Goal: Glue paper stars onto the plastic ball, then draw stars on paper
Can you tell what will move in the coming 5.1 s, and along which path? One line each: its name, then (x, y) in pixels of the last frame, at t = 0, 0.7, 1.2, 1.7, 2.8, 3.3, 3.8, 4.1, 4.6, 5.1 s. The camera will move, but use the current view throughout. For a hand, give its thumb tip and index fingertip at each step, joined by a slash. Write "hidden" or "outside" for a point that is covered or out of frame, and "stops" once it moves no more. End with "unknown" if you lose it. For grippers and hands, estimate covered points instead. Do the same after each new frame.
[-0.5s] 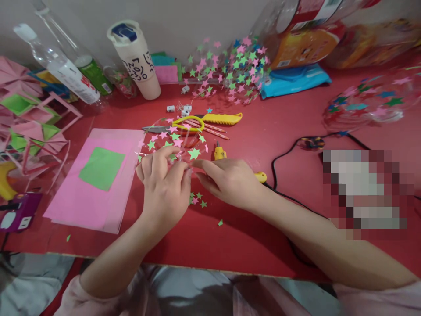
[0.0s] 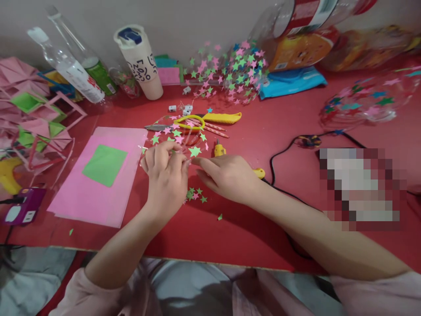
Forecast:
clear plastic ball with paper stars: (176, 145) (174, 152) (168, 151) stops
yellow hot glue gun: (224, 154) (224, 154) (224, 154) (224, 154) (224, 154) (224, 154) (224, 154) (224, 154) (226, 165) (223, 192)
green paper star: hidden hidden hidden hidden hidden hidden (192, 194) (191, 205) (157, 170) (160, 166)
left hand: (185, 160)/(186, 165) (164, 155)/(170, 154) (153, 150)/(158, 150) (161, 151)/(164, 151) (152, 159)/(157, 162) (160, 177)/(165, 179) (168, 188)/(173, 190) (188, 205)/(186, 208) (151, 173)/(151, 183) (156, 170)/(157, 180)
right hand: (202, 168)/(198, 167) (201, 169)/(194, 164) (190, 169)/(184, 166) (188, 168)/(184, 165) (189, 196)/(195, 195) (189, 192)/(191, 193) (193, 191)/(194, 196) (194, 204)/(194, 208) (238, 172)/(232, 164) (209, 200)/(216, 190)

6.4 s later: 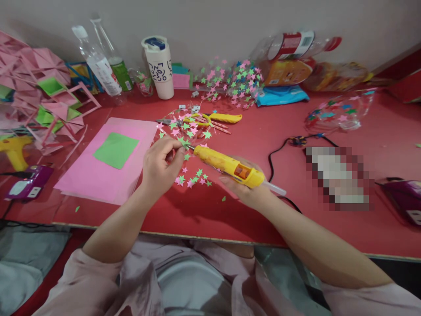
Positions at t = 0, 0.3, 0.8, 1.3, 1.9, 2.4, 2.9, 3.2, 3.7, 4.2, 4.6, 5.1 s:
yellow hot glue gun: (228, 166) (235, 163) (226, 155) (223, 149) (217, 137) stops
green paper star: (186, 145) (188, 152) (185, 145) (190, 157) (195, 157) stops
left hand: (181, 148)/(181, 157) (183, 151)/(187, 154) (181, 148)/(181, 155) (187, 156)/(186, 164) (192, 158)/(193, 148) (192, 157)/(195, 155) (191, 158)/(195, 154) (192, 158)/(195, 155) (193, 160)/(195, 157) (192, 159)/(194, 158) (193, 158)/(194, 158) (194, 155)/(193, 157)
right hand: (216, 175)/(216, 174) (219, 168)/(227, 169) (235, 160)/(230, 150) (199, 159)/(196, 162) (212, 154)/(212, 157) (206, 156)/(207, 158) (207, 156)/(207, 157) (207, 158)/(207, 159) (206, 156)/(205, 157) (204, 156)/(204, 157) (204, 157)/(202, 157) (203, 155)/(200, 156)

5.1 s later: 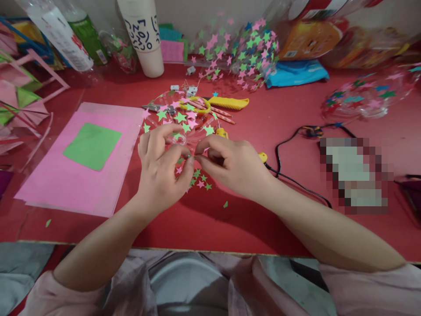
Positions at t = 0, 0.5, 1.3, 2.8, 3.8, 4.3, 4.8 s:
left hand: (189, 156)/(188, 158) (185, 153)/(187, 154) (188, 151)/(187, 155) (184, 148)/(185, 151) (181, 147)/(181, 149) (180, 145)/(178, 148) (182, 153)/(185, 150)
right hand: (201, 156)/(197, 157) (199, 156)/(192, 152) (199, 156)/(192, 150) (198, 156)/(190, 146) (190, 159)/(186, 157) (190, 158)/(188, 154) (189, 159)/(188, 153)

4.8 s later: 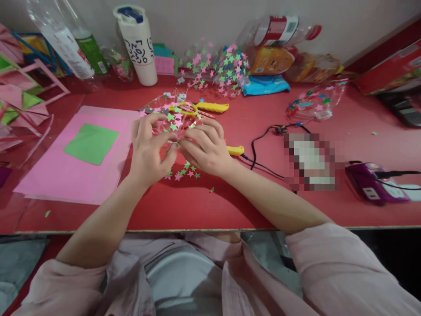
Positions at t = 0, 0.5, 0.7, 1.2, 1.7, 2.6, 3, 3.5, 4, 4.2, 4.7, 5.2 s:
left hand: (175, 143)/(177, 141) (173, 141)/(174, 143) (170, 138)/(171, 141) (166, 129)/(163, 113) (172, 134)/(169, 113) (173, 145)/(170, 148) (177, 144)/(170, 149) (174, 145)/(169, 151) (176, 146)/(170, 152) (176, 145)/(170, 150) (167, 133)/(167, 135) (142, 112)/(147, 106)
right hand: (180, 148)/(180, 143) (176, 152)/(178, 143) (179, 151)/(179, 145) (194, 145)/(184, 142) (184, 149)/(179, 143) (183, 149)/(180, 144) (182, 146)/(176, 148) (182, 143)/(177, 144) (184, 142)/(178, 144) (184, 146)/(176, 143) (210, 121)/(196, 115) (193, 124)/(198, 108)

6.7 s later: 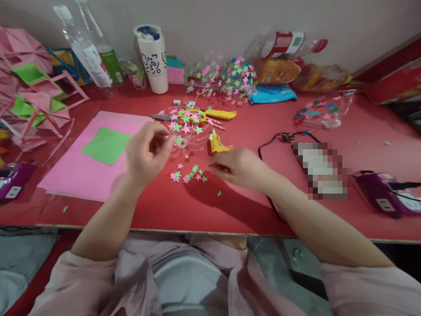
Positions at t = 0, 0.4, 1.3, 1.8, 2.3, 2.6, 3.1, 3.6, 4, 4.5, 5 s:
yellow hot glue gun: (220, 147) (220, 147) (220, 147) (220, 147) (220, 147) (220, 147) (224, 153) (223, 153) (246, 133) (230, 157) (228, 158)
pink paper star: hidden hidden (190, 170) (202, 170) (204, 169) (204, 163) (189, 150) (182, 146) (179, 139) stops
left hand: (171, 136)/(168, 138) (175, 138)/(173, 145) (182, 144)/(174, 158) (197, 166)/(198, 167) (202, 167)/(203, 163) (204, 166)/(204, 165) (187, 153)/(185, 154) (178, 143)/(178, 148) (174, 142)/(175, 146) (177, 144)/(179, 151) (177, 145)/(179, 151)
right hand: (211, 164)/(210, 166) (191, 179)/(196, 182) (193, 168)/(196, 172) (199, 171)/(204, 173) (216, 156)/(208, 157) (212, 167)/(198, 161) (239, 159)/(232, 148) (236, 156)/(231, 148) (232, 146)/(229, 144) (218, 166)/(208, 161) (216, 167)/(208, 164)

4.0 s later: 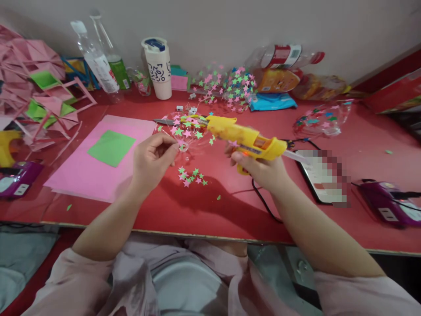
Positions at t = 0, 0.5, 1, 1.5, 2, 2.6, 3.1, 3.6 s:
yellow hot glue gun: (245, 139) (228, 161) (227, 162) (227, 162) (229, 165) (227, 155) stops
pink paper star: (181, 143) (183, 145) (183, 145) (183, 145) (185, 146) (190, 150) (195, 158) (214, 149)
left hand: (176, 146)/(177, 150) (179, 148)/(180, 155) (179, 148)/(180, 154) (179, 148)/(180, 154) (180, 153)/(186, 157) (185, 153)/(185, 152) (192, 160)/(190, 161) (192, 162)/(194, 158)
right hand: (231, 151)/(228, 149) (217, 170)/(208, 165) (215, 171)/(208, 167) (214, 170)/(208, 167) (214, 173)/(221, 173) (231, 161)/(230, 154) (201, 163)/(197, 167) (217, 145)/(216, 153)

